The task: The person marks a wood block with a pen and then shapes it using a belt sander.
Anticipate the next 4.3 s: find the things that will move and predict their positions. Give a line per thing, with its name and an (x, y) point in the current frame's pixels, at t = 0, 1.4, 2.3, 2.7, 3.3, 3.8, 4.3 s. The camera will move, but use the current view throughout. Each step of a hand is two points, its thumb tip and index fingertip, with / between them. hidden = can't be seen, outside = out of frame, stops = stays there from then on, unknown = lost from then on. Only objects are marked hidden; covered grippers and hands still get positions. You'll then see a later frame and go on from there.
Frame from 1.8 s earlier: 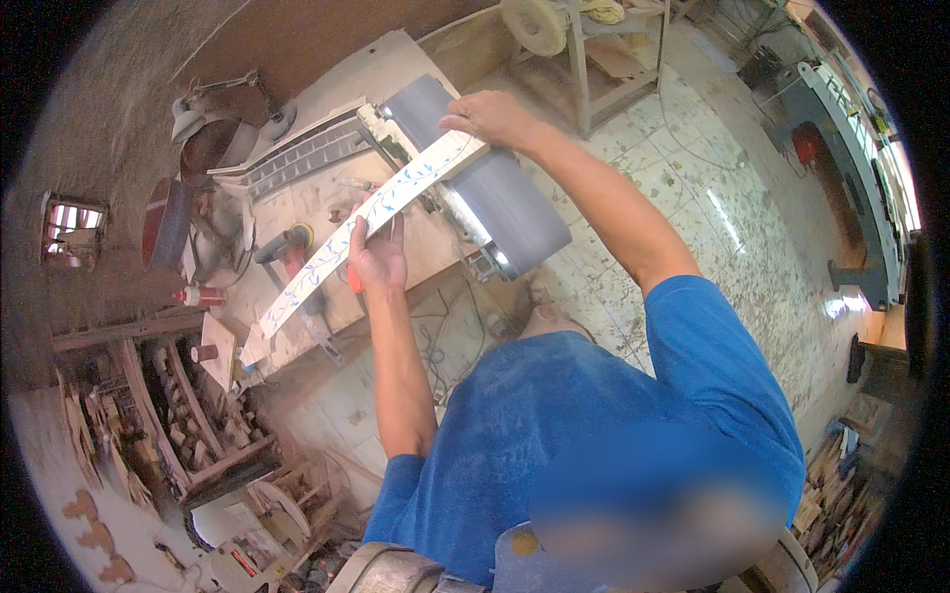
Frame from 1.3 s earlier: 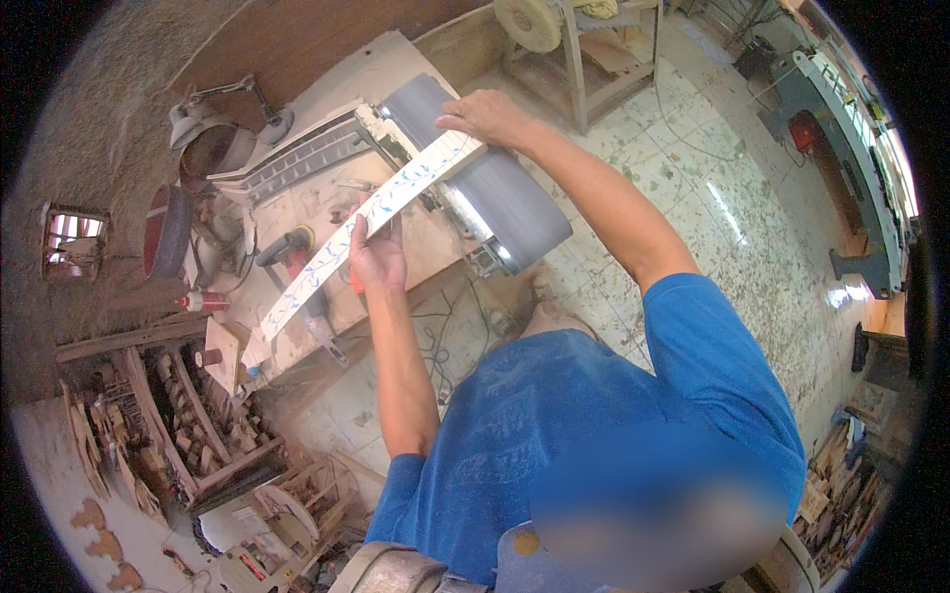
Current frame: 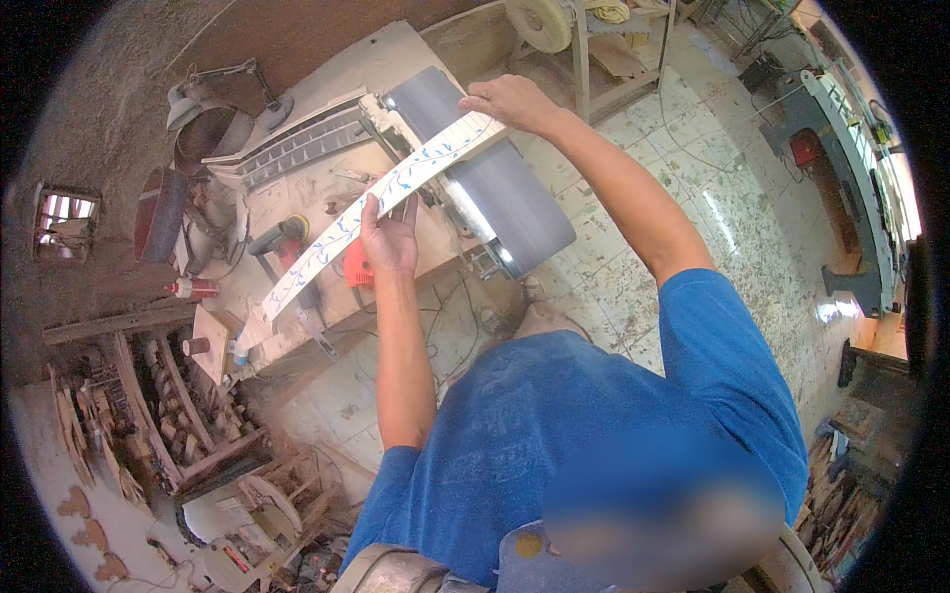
left hand: (370, 196)/(373, 180) (354, 205)/(360, 186) (352, 206)/(355, 189) (355, 206)/(358, 188) (364, 201)/(367, 182) (372, 200)/(373, 183) (380, 198)/(380, 180)
right hand: (460, 104)/(478, 105) (446, 115)/(460, 112) (445, 115)/(454, 112) (446, 114)/(460, 112) (455, 112)/(467, 110) (458, 110)/(473, 108) (464, 106)/(483, 106)

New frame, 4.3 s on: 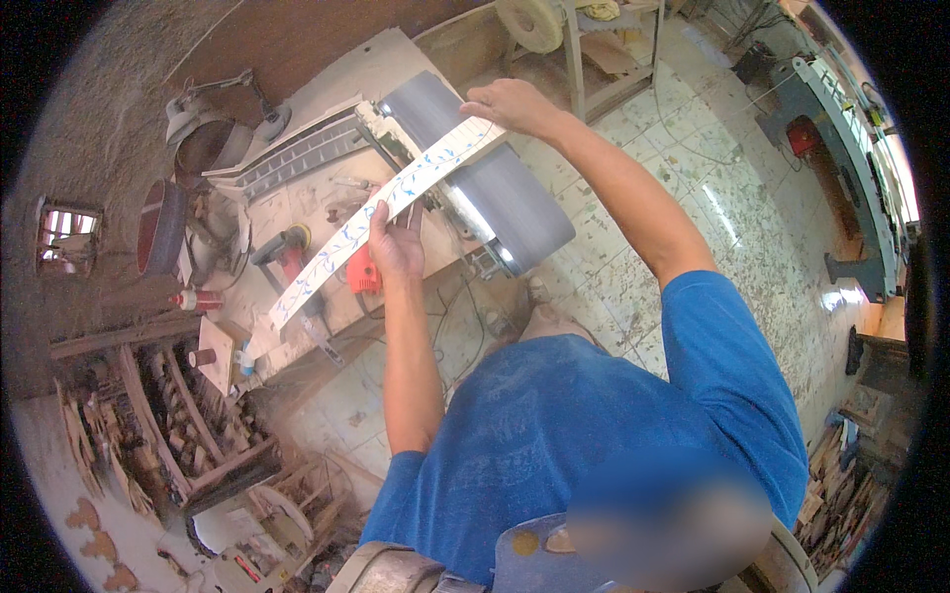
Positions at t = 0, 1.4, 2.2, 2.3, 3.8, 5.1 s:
wooden guitar neck with blue vine inlay: (382, 206) (369, 213) (382, 85) (393, 79) (619, 159) (596, 125)
left hand: (381, 203)/(380, 185) (367, 209)/(369, 191) (350, 36)/(376, 55) (359, 29)/(386, 50) (498, 100)/(481, 80) (491, 97)/(456, 73)
right hand: (461, 109)/(480, 108) (456, 120)/(468, 116) (536, 146)/(552, 176) (546, 146)/(556, 165) (635, 169)/(632, 154) (622, 136)/(613, 113)

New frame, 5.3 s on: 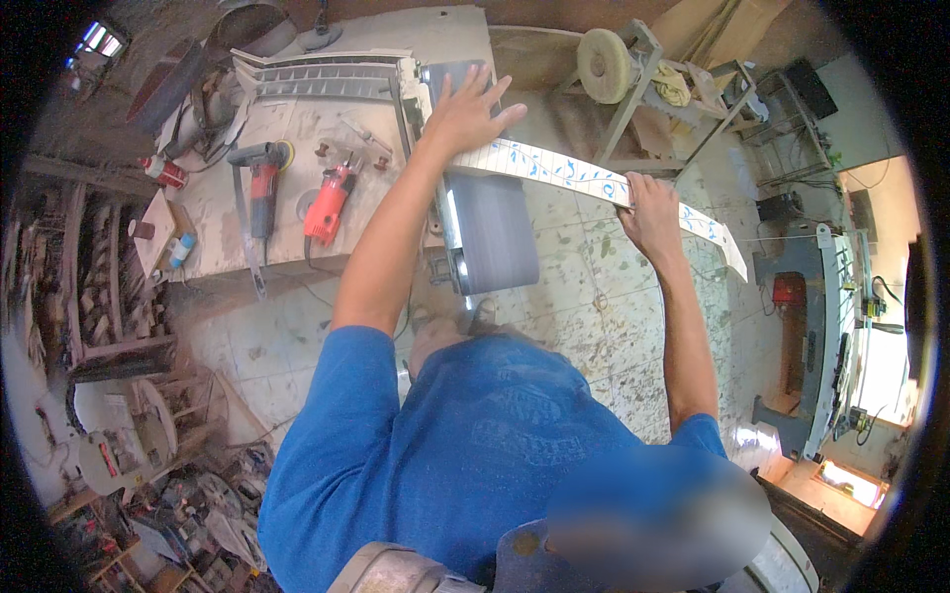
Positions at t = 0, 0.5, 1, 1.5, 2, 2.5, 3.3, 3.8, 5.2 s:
right hand: (625, 208)/(630, 178) (631, 200)/(635, 170) (627, 198)/(629, 165) (635, 201)/(635, 165) (629, 202)/(632, 165) (626, 208)/(633, 164) (631, 220)/(639, 178) (638, 228)/(641, 186) (639, 202)/(636, 167)

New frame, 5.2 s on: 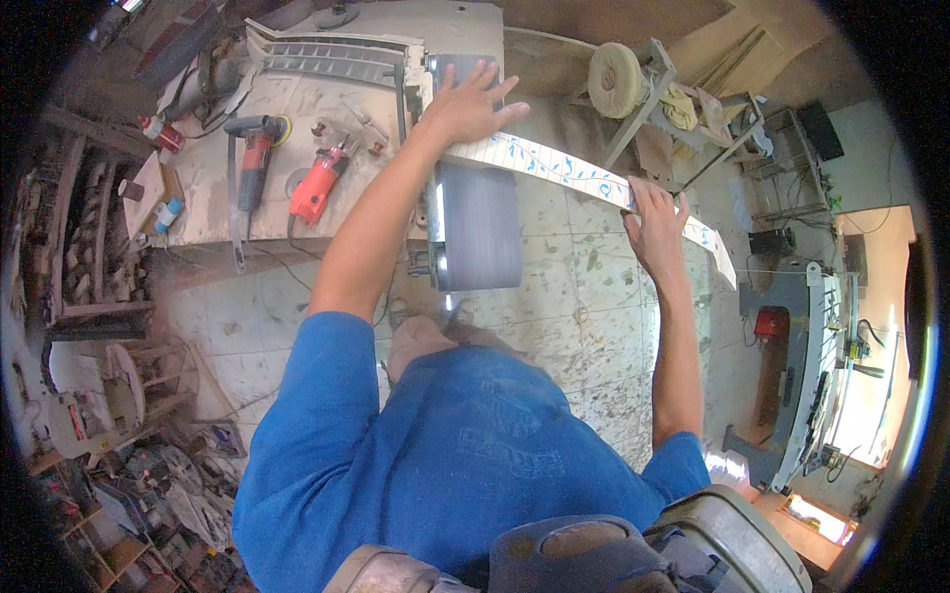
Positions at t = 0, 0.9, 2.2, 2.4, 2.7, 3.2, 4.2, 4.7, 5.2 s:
right hand: (632, 216)/(634, 179) (630, 212)/(631, 171) (644, 229)/(646, 191) (643, 230)/(646, 192) (645, 228)/(647, 190) (649, 222)/(648, 184) (652, 212)/(647, 173) (651, 207)/(645, 168) (648, 202)/(642, 165)

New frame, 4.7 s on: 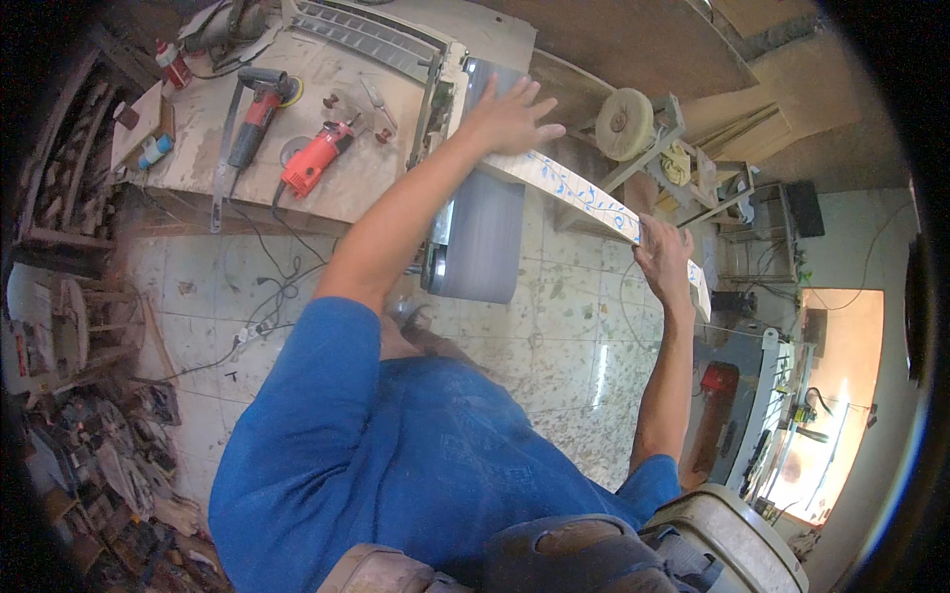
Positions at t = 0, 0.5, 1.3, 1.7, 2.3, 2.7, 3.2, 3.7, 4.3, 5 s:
wooden guitar neck with blue vine inlay: (616, 218) (615, 214) (613, 218) (613, 218) (610, 216) (607, 219) (603, 243) (610, 278) (557, 271) (400, 260)
right hand: (640, 253)/(643, 216) (638, 247)/(641, 212) (631, 250)/(638, 216) (634, 252)/(639, 219) (629, 245)/(634, 212) (623, 251)/(629, 214) (616, 278)/(629, 245) (621, 313)/(636, 282) (538, 363)/(563, 332) (401, 360)/(405, 344)

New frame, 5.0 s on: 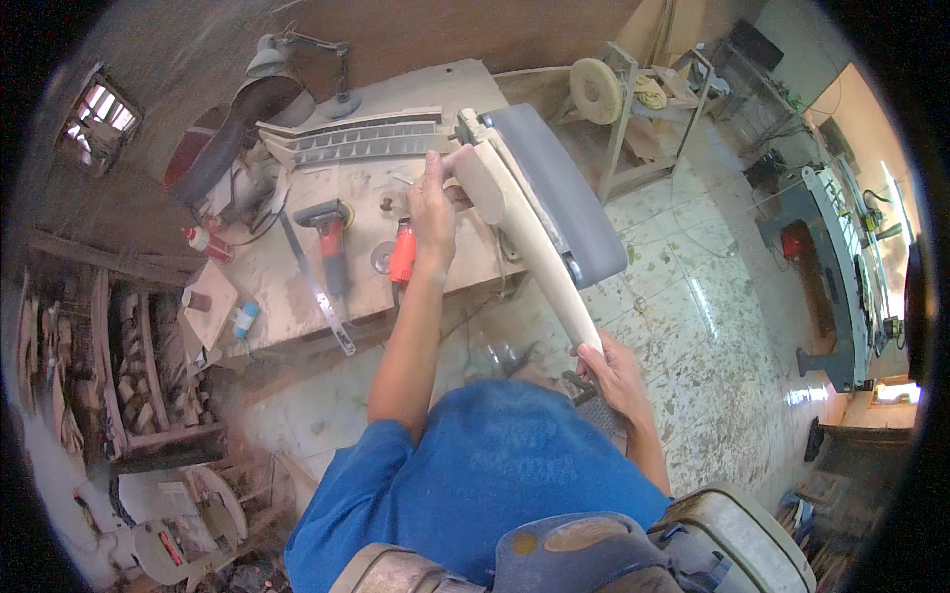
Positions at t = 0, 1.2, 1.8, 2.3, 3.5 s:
wooden guitar neck with blue vine inlay: (552, 277) (504, 304) (500, 312) (459, 292) (488, 274)
left hand: (430, 154)/(467, 150) (430, 206)/(417, 178) (425, 227)/(430, 206) (423, 221)/(434, 236) (440, 304)/(432, 296)
right hand: (583, 349)/(576, 340) (542, 338)/(528, 372) (528, 335)/(519, 370) (501, 360)/(507, 338) (493, 315)/(503, 304)

